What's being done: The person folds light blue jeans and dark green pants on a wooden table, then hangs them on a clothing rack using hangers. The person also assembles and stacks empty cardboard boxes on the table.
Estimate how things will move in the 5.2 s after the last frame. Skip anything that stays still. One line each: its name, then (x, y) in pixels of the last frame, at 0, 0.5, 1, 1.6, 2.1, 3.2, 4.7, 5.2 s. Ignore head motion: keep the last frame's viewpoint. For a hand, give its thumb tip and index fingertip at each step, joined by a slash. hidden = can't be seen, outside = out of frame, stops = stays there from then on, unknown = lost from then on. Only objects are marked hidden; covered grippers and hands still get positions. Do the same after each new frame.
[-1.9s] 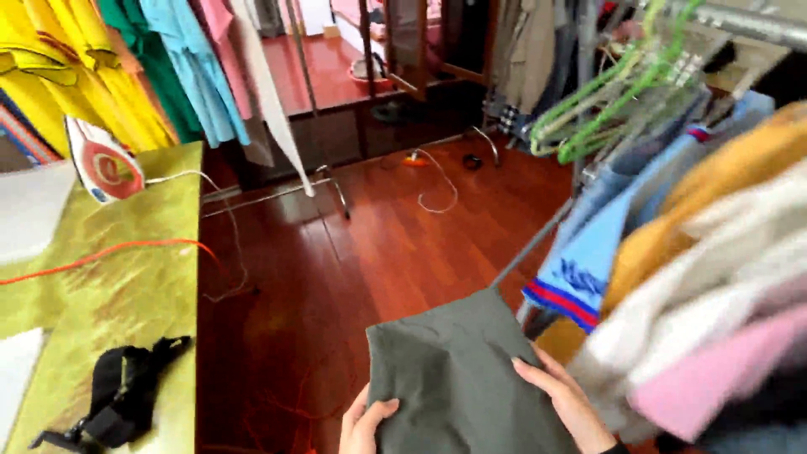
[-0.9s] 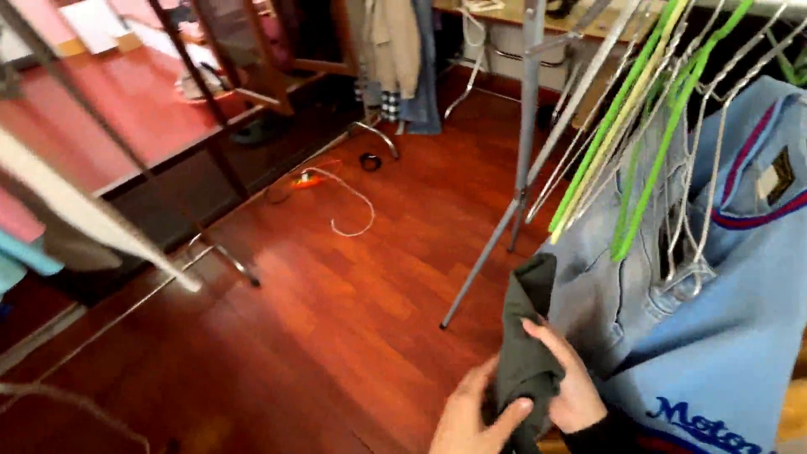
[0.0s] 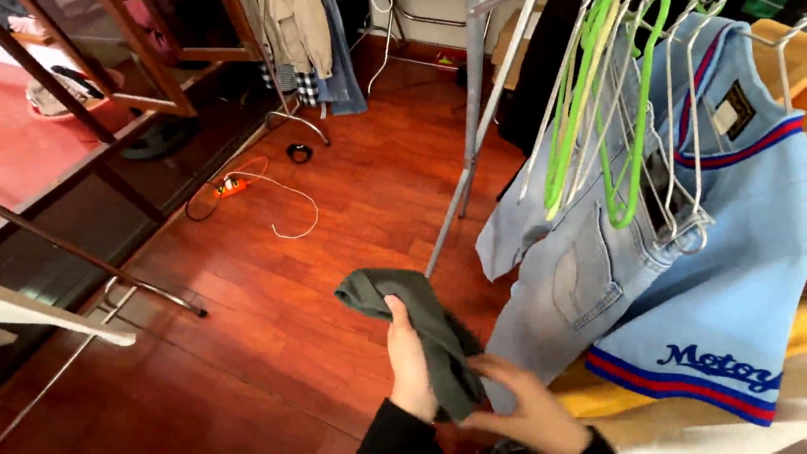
dark green garment: (422, 334) (454, 361) (516, 361) (513, 358) (436, 390) (508, 394) (447, 320) (455, 346)
green plastic hanger: (624, 126) (624, 126) (624, 126) (624, 126) (624, 126) (624, 126) (653, 73) (598, 234)
left hand: (387, 299)/(427, 301) (370, 293)/(382, 300) (473, 367)/(452, 363) (477, 355)/(474, 347) (458, 324)/(440, 364) (460, 356)/(468, 357) (419, 276)/(440, 272) (415, 292)/(430, 284)
right hand: (463, 421)/(456, 367) (526, 311)/(505, 308) (545, 337)/(543, 298) (544, 333)/(532, 304) (481, 381)/(483, 346) (525, 328)/(518, 349) (624, 145)/(619, 126) (579, 316)/(571, 305)

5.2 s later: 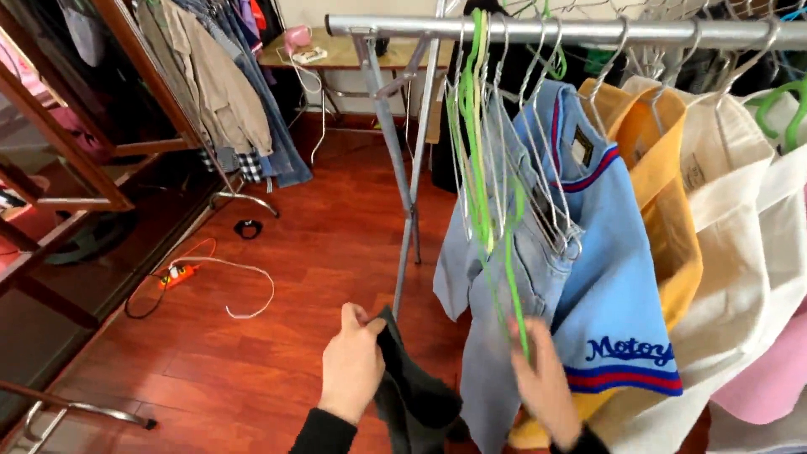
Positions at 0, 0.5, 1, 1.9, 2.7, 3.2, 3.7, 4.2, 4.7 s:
dark green garment: (414, 391) (375, 377) (374, 388) (340, 369) (383, 380) (353, 376) (373, 409) (442, 406) (486, 385)
green plastic hanger: (508, 259) (505, 307) (519, 307) (433, 366) (443, 336) (441, 327) (425, 344) (494, 344) (527, 364)
left hand: (367, 345)/(380, 334) (343, 344)/(355, 327) (332, 345)/(344, 326) (307, 322)/(317, 299) (372, 334)/(366, 296) (346, 317)/(328, 316) (341, 358)/(347, 337) (365, 339)/(367, 334) (550, 170)/(538, 148)
right hand: (513, 335)/(505, 327) (540, 384)/(537, 385) (535, 391)/(539, 396) (519, 448)/(489, 433) (504, 414)/(482, 398) (467, 416)/(464, 395) (479, 375)/(487, 361) (537, 358)/(531, 358) (557, 408)/(559, 414)

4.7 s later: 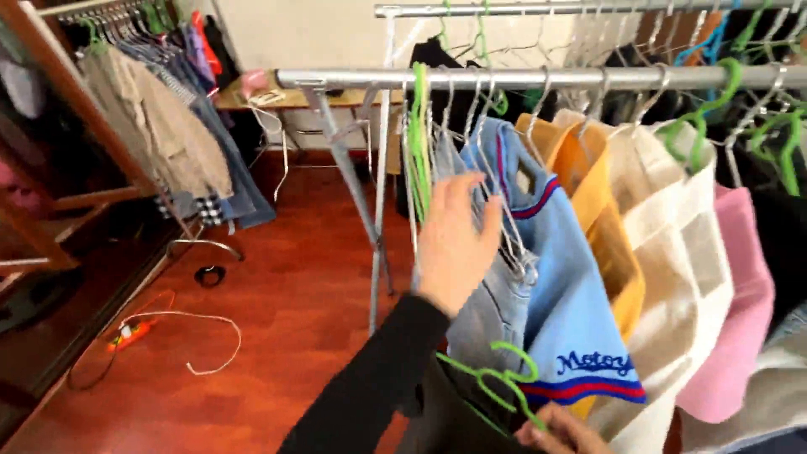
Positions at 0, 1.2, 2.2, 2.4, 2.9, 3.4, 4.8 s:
dark green garment: (460, 416) (465, 282) (458, 257) (458, 257) hidden hidden hidden
green plastic hanger: (498, 388) (461, 124) (452, 138) (452, 138) hidden hidden hidden
bunch of empty green and wire hangers: (420, 158) (362, 196) (382, 189) (382, 189) hidden hidden hidden
left hand: (489, 202)/(476, 182) (398, 205)/(404, 181) (441, 334)/(463, 308) (491, 363)/(528, 349) outside outside outside
right hand: (532, 430)/(534, 436) (457, 167)/(452, 157) (494, 355)/(480, 325) (609, 426)/(588, 394) outside outside outside

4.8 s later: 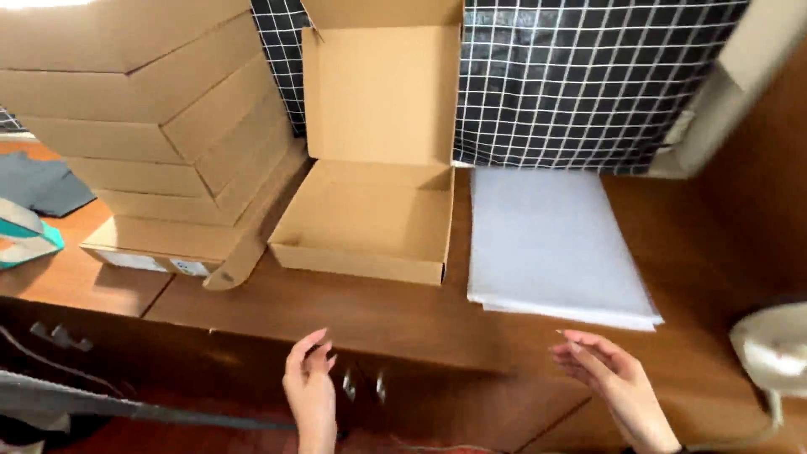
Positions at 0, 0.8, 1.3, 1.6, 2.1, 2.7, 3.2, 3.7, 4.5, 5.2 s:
cardboard box with hinged lid: (372, 189) (372, 189) (375, 181) (371, 177) (364, 212) (364, 224) (369, 233) (359, 202) (338, 154) (327, 151)
left hand: (318, 351)/(323, 335) (284, 203)/(288, 188) (319, 127)/(317, 123) (311, 120)/(312, 119) (266, 200)/(282, 196) (257, 237)/(271, 241) (273, 257)/(280, 263) (233, 234)/(246, 249) (233, 146)/(240, 138) (217, 101)/(241, 99)
right hand: (574, 349)/(563, 337) (459, 254)/(473, 244) (456, 255)/(461, 250) (454, 255)/(460, 252) (462, 245)/(461, 243) (447, 250)/(447, 256) (448, 259)/(443, 267) (464, 185)/(467, 172) (451, 130)/(450, 123) (450, 105)/(449, 99)

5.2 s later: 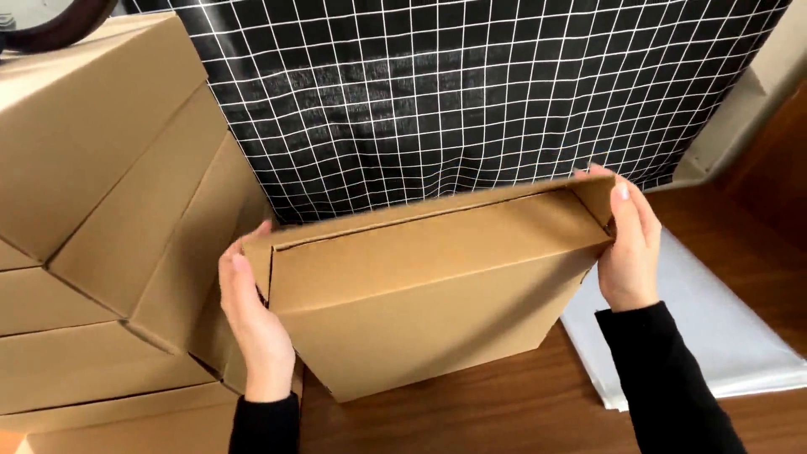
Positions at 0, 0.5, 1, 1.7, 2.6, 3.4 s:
cardboard box with hinged lid: (435, 288) (446, 306) (446, 319) (437, 316) outside outside
left hand: (239, 258)/(265, 235) (270, 344)/(264, 309) (322, 400)/(316, 390) (335, 402)/(327, 392) outside outside
right hand: (617, 188)/(587, 173) (635, 277)/(634, 255) (588, 349)/(581, 343) (558, 348)/(556, 346) outside outside

